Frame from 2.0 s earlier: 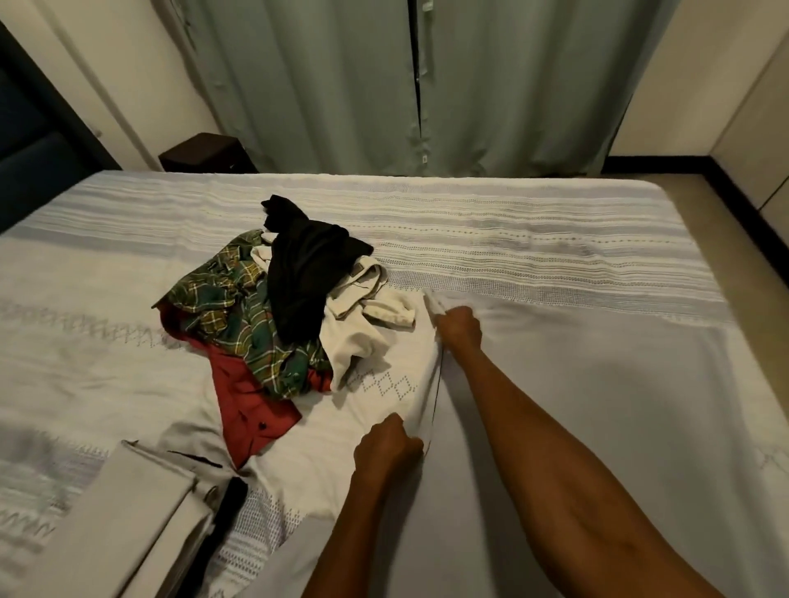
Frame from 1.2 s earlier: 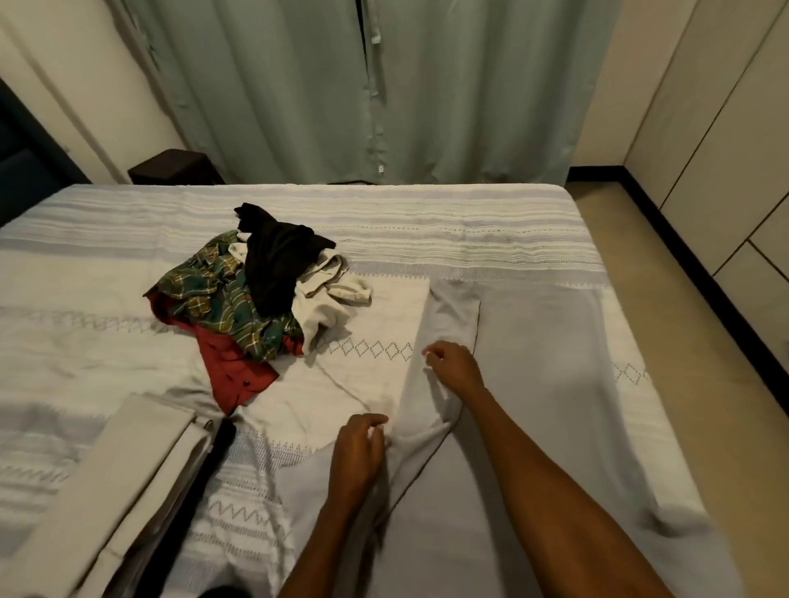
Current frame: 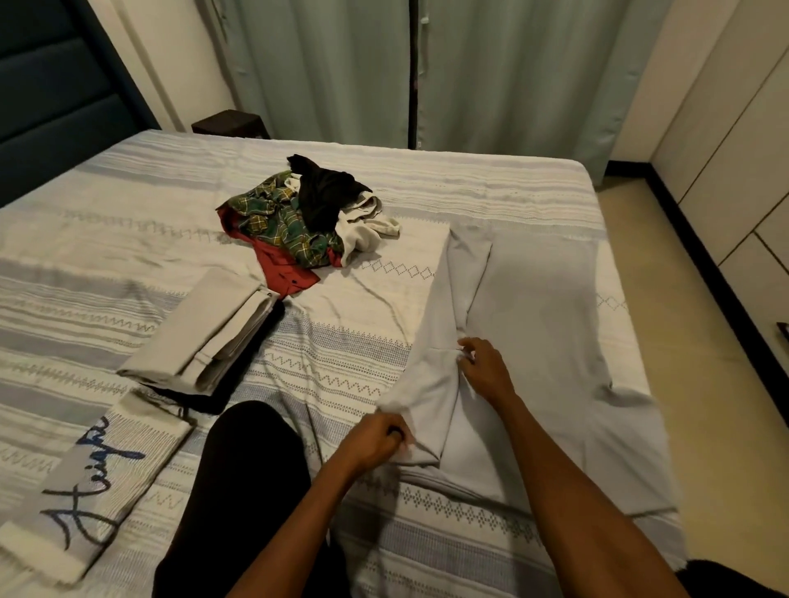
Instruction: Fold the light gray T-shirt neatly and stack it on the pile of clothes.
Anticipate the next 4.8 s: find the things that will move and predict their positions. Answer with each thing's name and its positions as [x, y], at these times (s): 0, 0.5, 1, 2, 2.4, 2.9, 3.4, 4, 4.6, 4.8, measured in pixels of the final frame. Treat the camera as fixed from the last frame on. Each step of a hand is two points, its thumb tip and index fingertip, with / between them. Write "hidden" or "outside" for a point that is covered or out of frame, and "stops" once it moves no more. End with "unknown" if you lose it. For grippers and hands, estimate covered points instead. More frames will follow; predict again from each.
light gray T-shirt with black stripe: [518, 370] [517, 374] [521, 376] [519, 362] [514, 349] [507, 321] [510, 313] [517, 334] [521, 362] [516, 362]
left hand: [396, 440]/[410, 444] [385, 442]/[376, 458] [373, 445]/[363, 428] [422, 344]/[428, 348] [434, 283]/[442, 283] [461, 220]/[447, 229] [466, 215]/[453, 218] [456, 271]/[452, 273] [415, 359]/[414, 354] [393, 386]/[386, 385]
right hand: [458, 359]/[460, 348] [427, 421]/[447, 432] [438, 441]/[454, 463] [477, 337]/[486, 350] [474, 276]/[485, 283] [483, 231]/[490, 241] [494, 226]/[503, 220] [471, 288]/[472, 280] [480, 353]/[478, 339] [451, 380]/[462, 376]

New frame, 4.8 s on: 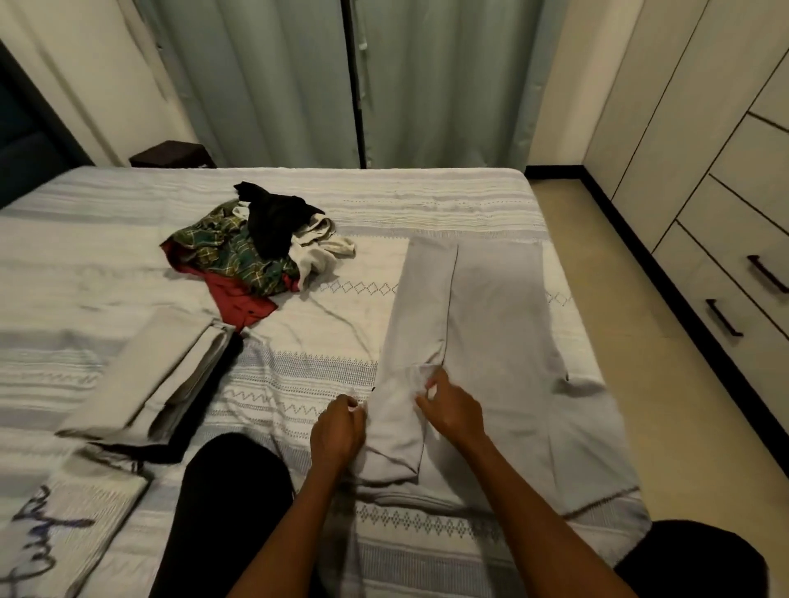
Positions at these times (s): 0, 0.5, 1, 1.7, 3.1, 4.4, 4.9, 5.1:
light gray T-shirt with black stripe: [478, 367] [480, 377] [481, 379] [480, 375] [480, 330] [475, 372] [481, 369] [467, 363]
left hand: [362, 407]/[355, 407] [362, 428]/[355, 425] [379, 432]/[379, 420] [415, 442]/[424, 438] [539, 240]/[528, 251] [556, 374]/[550, 362] [558, 352]/[544, 361] [488, 360]/[492, 368]
right hand: [418, 394]/[429, 388] [415, 466]/[412, 445] [427, 463]/[423, 449] [557, 474]/[550, 466] [541, 299]/[550, 295] [593, 439]/[634, 455] [593, 426]/[605, 409] [517, 433]/[511, 409]

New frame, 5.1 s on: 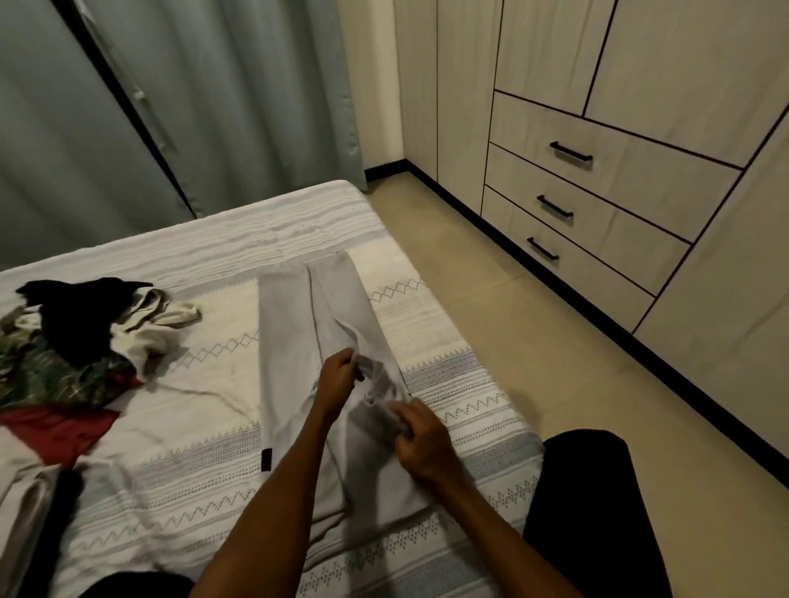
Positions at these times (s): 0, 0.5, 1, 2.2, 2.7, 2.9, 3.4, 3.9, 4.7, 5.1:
light gray T-shirt with black stripe: [335, 385] [325, 400] [327, 402] [318, 401] [319, 396] [320, 395] stops
left hand: [357, 371]/[363, 377] [341, 427]/[321, 426] [326, 432]/[324, 441] [325, 477]/[331, 455] [352, 489]/[349, 485] [370, 466]/[358, 472] [378, 481]/[376, 476] [338, 393]/[333, 395] [349, 421]/[349, 403] [265, 504]/[270, 493]
right hand: [400, 429]/[387, 409] [375, 499]/[380, 454] [435, 482]/[415, 459] [311, 423]/[323, 413] [339, 417]/[334, 405] [347, 394]/[337, 387] [361, 390]/[361, 385] [371, 432]/[368, 429] [379, 437]/[377, 408] [429, 465]/[414, 453]

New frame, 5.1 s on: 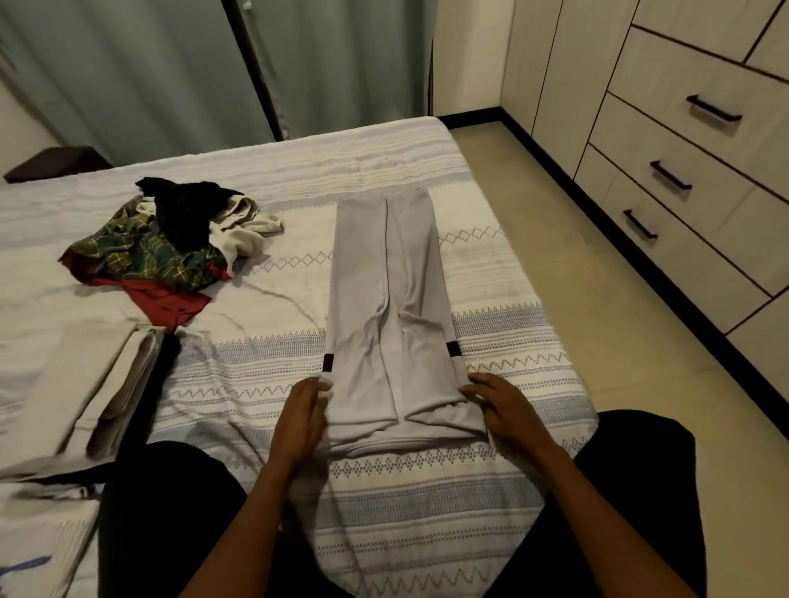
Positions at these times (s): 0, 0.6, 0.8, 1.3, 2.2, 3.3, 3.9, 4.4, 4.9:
light gray T-shirt with black stripe: [392, 314] [387, 314] [388, 314] [393, 351] [398, 338] [391, 283] [391, 281] [412, 362] [412, 359]
left hand: [326, 395]/[329, 389] [332, 456]/[324, 401] [331, 440]/[337, 401] [347, 424]/[340, 445] [332, 300]/[340, 308] [332, 251]/[329, 274] [344, 330]/[340, 346] [357, 436]/[339, 445] [355, 362]/[339, 374]
right hand: [479, 401]/[465, 388] [478, 429]/[461, 391] [473, 425]/[446, 390] [477, 388]/[496, 412] [447, 295]/[443, 305] [434, 232]/[441, 247] [460, 323]/[466, 332] [506, 410]/[508, 419] [460, 342]/[479, 346]

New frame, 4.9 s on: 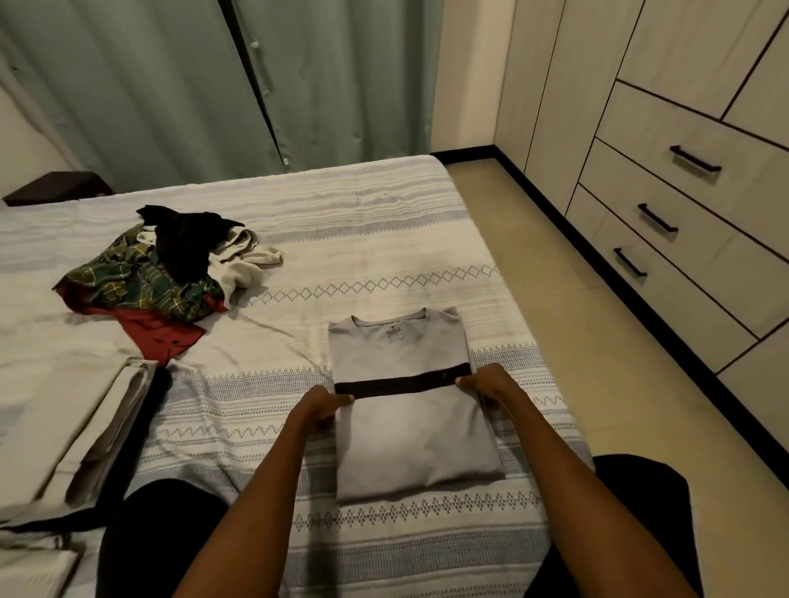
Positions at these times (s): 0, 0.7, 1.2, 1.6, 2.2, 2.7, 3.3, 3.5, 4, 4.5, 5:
light gray T-shirt with black stripe: [409, 399] [403, 380] [382, 290] [391, 379] [387, 378] [395, 376] [205, 400] [44, 515] outside outside outside
left hand: [351, 401]/[335, 414] [338, 368]/[335, 376] [308, 272]/[313, 291] [330, 414]/[330, 444] [362, 390]/[337, 367] [349, 386]/[334, 393] [93, 453]/[36, 415] outside outside outside [131, 335]/[119, 319]
right hand: [458, 382]/[477, 388] [454, 338]/[455, 339] [444, 247]/[446, 262] [457, 375]/[464, 395] [411, 374]/[423, 345] [442, 372]/[465, 371] [247, 379]/[236, 368] [85, 446]/[70, 443] outside [8, 483]/[5, 485] [193, 314]/[194, 296]

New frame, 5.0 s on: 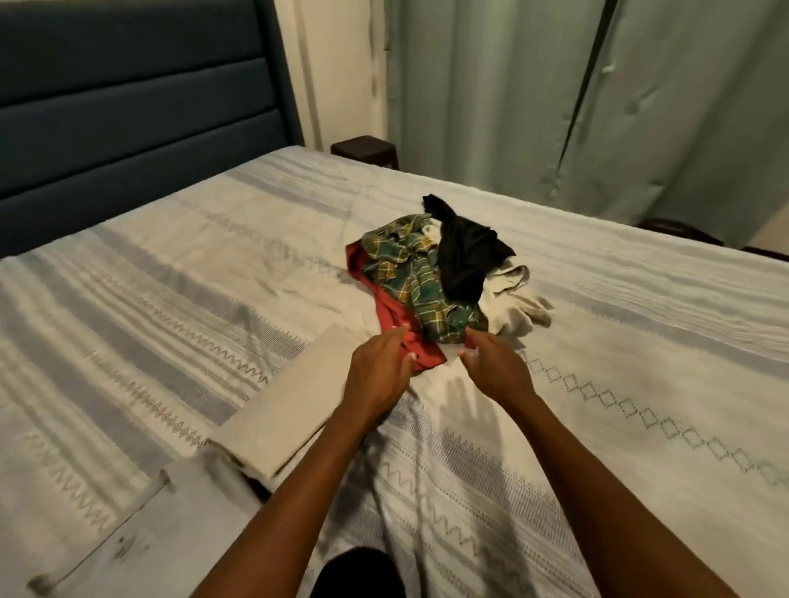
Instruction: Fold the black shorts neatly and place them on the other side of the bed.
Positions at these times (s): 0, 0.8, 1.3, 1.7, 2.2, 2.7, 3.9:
black shorts: [467, 250] [467, 250] [468, 247] [490, 280] [667, 485] outside outside
left hand: [411, 354]/[406, 327] [421, 335]/[423, 324] [419, 323]/[422, 313] [483, 357]/[470, 318] outside/[770, 460] outside outside
right hand: [462, 352]/[468, 330] [434, 334]/[430, 335] [470, 294]/[468, 280] [510, 319]/[492, 308] outside outside unknown

